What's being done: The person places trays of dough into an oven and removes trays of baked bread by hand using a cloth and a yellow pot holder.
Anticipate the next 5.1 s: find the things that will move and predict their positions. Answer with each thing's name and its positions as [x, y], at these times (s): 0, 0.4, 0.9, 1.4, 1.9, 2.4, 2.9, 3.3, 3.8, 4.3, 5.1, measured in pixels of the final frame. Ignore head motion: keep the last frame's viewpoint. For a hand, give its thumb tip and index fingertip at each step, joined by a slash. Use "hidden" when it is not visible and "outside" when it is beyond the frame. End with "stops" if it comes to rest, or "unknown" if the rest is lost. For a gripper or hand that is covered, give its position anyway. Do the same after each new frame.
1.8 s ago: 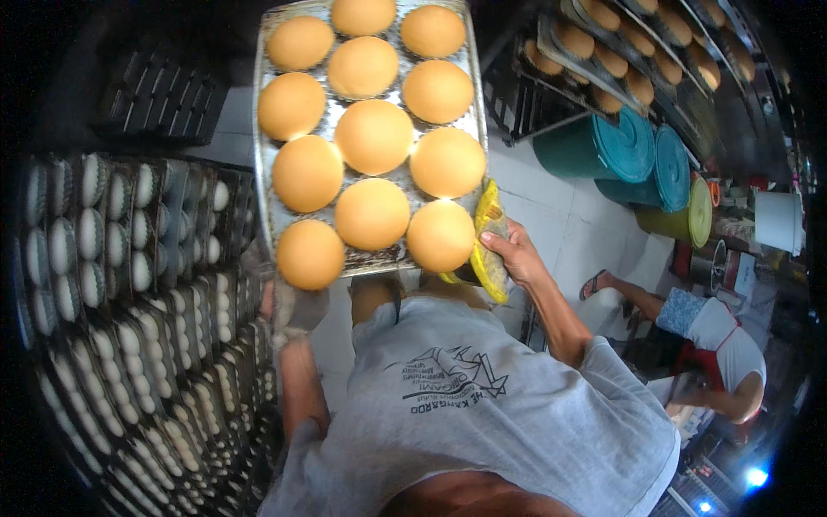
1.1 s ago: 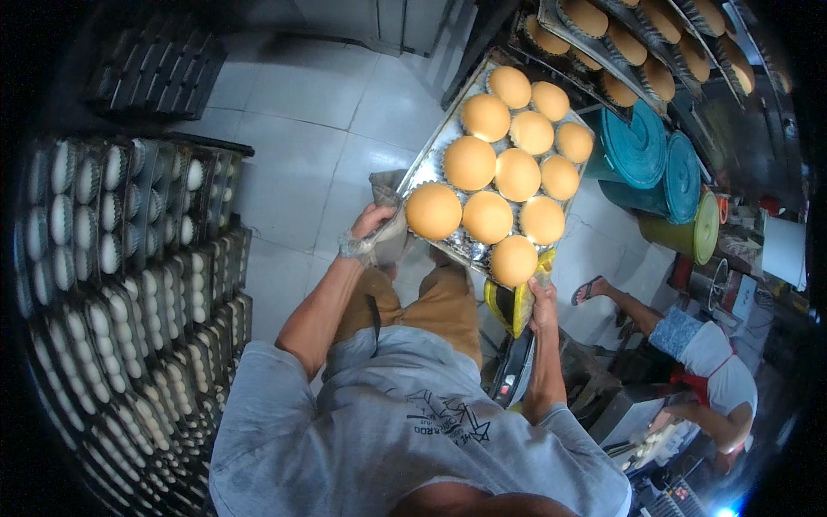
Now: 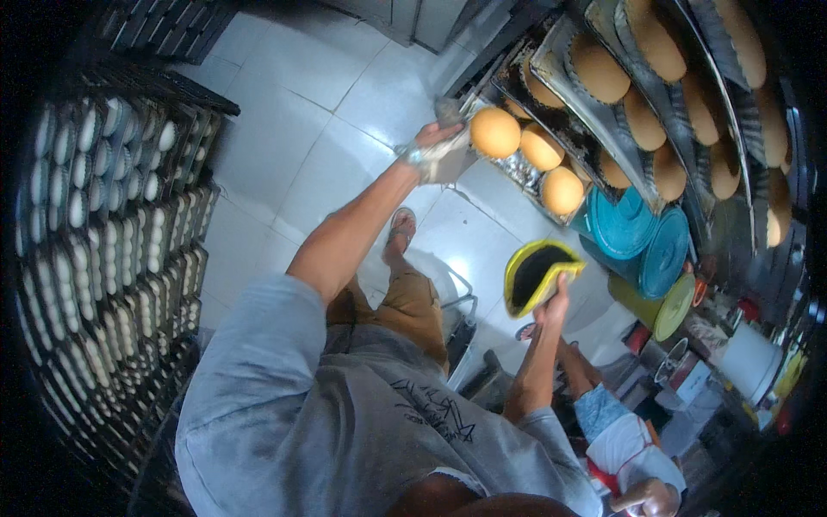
round yellow pot holder: [538, 274] [499, 328] [438, 241] hidden outside hidden hidden hidden hidden hidden hidden
grey-brown cloth: [442, 149] [488, 105] [374, 163] [230, 95] [208, 86] [104, 174] [49, 330] [50, 344] [62, 365] hidden hidden
left hand: [453, 126]/[466, 128] [498, 68]/[518, 67] [370, 141]/[396, 141] [221, 82]/[237, 70] [202, 75]/[215, 71] [93, 186]/[96, 177] unknown
right hand: [562, 274]/[551, 265] [521, 318]/[513, 312] [446, 231]/[444, 226] unknown

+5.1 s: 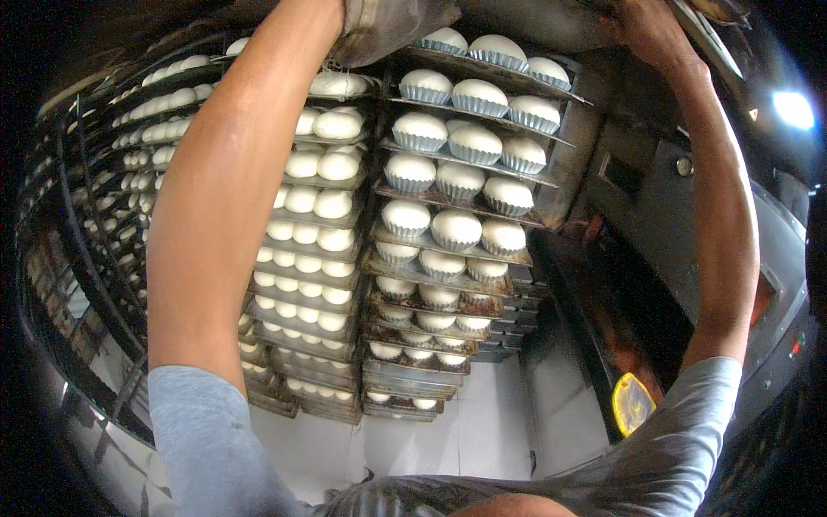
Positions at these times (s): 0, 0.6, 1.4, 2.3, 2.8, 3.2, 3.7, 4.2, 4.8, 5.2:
grey-brown cloth: [388, 26] [394, 37] [297, 63] hidden outside outside outside [453, 481] [578, 360] [604, 344]
rusty tray of dough in tins: [530, 18] [556, 26] [711, 94] hidden hidden outside outside [603, 443] [656, 366] [656, 347]
left hand: outside/[430, 7] [450, 13]/[454, 24] outside/[526, 7] unknown
right hand: [617, 22]/[615, 16] [657, 41]/[668, 58] unknown

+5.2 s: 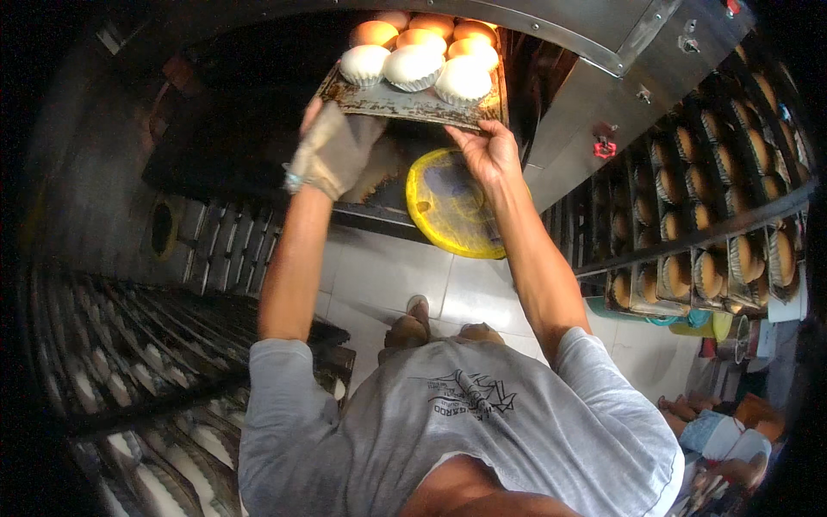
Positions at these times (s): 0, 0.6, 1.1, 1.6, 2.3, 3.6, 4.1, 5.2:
grey-brown cloth: [336, 150] [385, 66] [383, 55] [385, 329] hidden hidden outside [283, 226]
rusty tray of dough in tins: [419, 62] [443, 41] [452, 36] [486, 8] stops
left hand: [333, 103]/[362, 87] [399, 68]/[393, 65] [416, 39]/[422, 40] [345, 276]/[375, 255] unknown
right hand: [480, 118]/[468, 107] [498, 130]/[500, 122] [543, 183]/[528, 157] [541, 368]/[374, 318] unknown

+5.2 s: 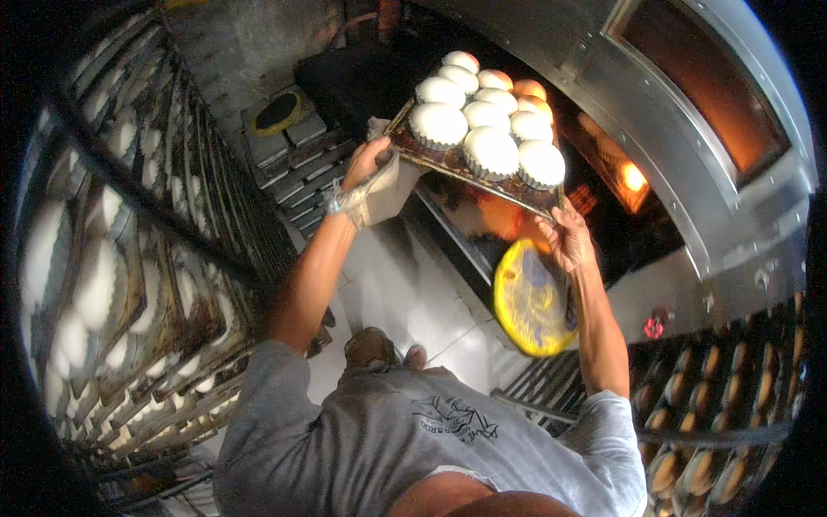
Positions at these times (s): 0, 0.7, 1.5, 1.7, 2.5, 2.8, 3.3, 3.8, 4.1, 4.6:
grey-brown cloth: [381, 184] [400, 88] [359, 95] [354, 100] [406, 254] [305, 390] hidden hidden hidden hidden
dark tray of dough in tins: [486, 125] [443, 61] [449, 50] [450, 46] [423, 28] stops
left hand: [383, 143]/[404, 141] [425, 77]/[418, 79] [367, 96]/[368, 86] [363, 102]/[365, 88] [382, 205]/[426, 183] [246, 381]/[259, 340] unknown
right hand: [555, 208]/[550, 193] [478, 111]/[492, 102] [475, 77]/[479, 80] [474, 72]/[480, 75] [221, 12]/[183, 69] unknown

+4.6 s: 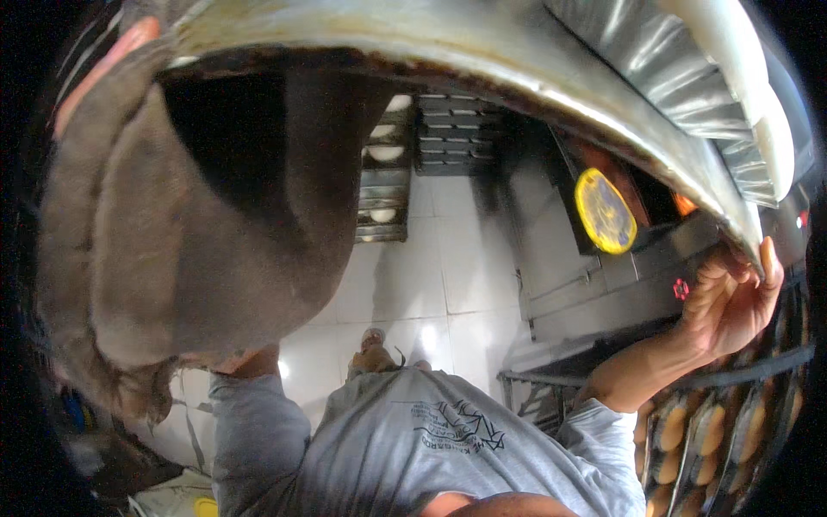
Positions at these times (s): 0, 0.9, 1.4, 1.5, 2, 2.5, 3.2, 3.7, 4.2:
grey-brown cloth: [194, 226] [487, 117] [520, 73] [529, 91] [560, 96] [594, 101] [568, 70] [522, 109] [529, 121]
silver tray of dough in tins: [543, 52] [579, 104] [588, 78] [591, 77] [598, 85] [622, 106] [629, 99] [634, 92] [634, 92]
left hand: [155, 205]/[194, 127] [482, 90]/[501, 96] [544, 75]/[548, 68] [548, 93]/[552, 85] [576, 98]/[575, 99] [600, 104]/[602, 100] [588, 75]/[580, 70] [534, 115]/[536, 102] [538, 120]/[542, 110]
right hand: [774, 266]/[768, 242] [603, 181]/[607, 174] [593, 125]/[602, 124] [592, 124]/[601, 123] [603, 129]/[613, 136] [619, 178]/[630, 185] unknown

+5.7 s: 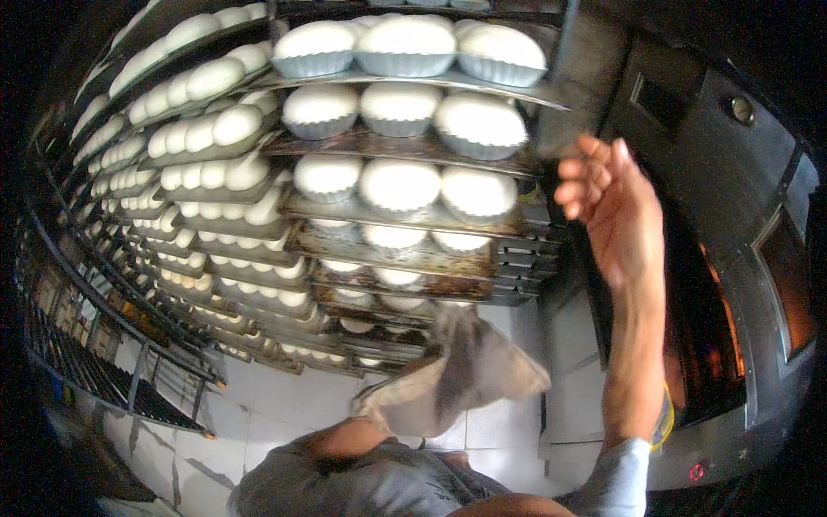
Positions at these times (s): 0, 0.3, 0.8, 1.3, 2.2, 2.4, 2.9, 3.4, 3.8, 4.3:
grey-brown cloth: [459, 375] [263, 287] [212, 203] [150, 369] [442, 462] [468, 413] [516, 360] [518, 344] [532, 345] [526, 345]
silver tray of dough in tins: [406, 54] [393, 56] [337, 91] [356, 268] [621, 450] [608, 412] [618, 353] [618, 342] stops
left hand: [456, 389]/[476, 377] [258, 311]/[282, 295] [211, 136]/[237, 118] [122, 337]/[133, 309] [461, 431]/[484, 428] [494, 400]/[503, 395] [542, 331]/[558, 340] [542, 337]/[545, 333] [562, 354]/[561, 340] [550, 349]/[549, 335]
right hand: [617, 146]/[576, 150] [553, 95]/[532, 100] [609, 159]/[586, 166] [685, 461]/[660, 440] outside/[631, 508] [600, 502]/[607, 482] [598, 442]/[609, 429] [635, 442]/[637, 438] unknown

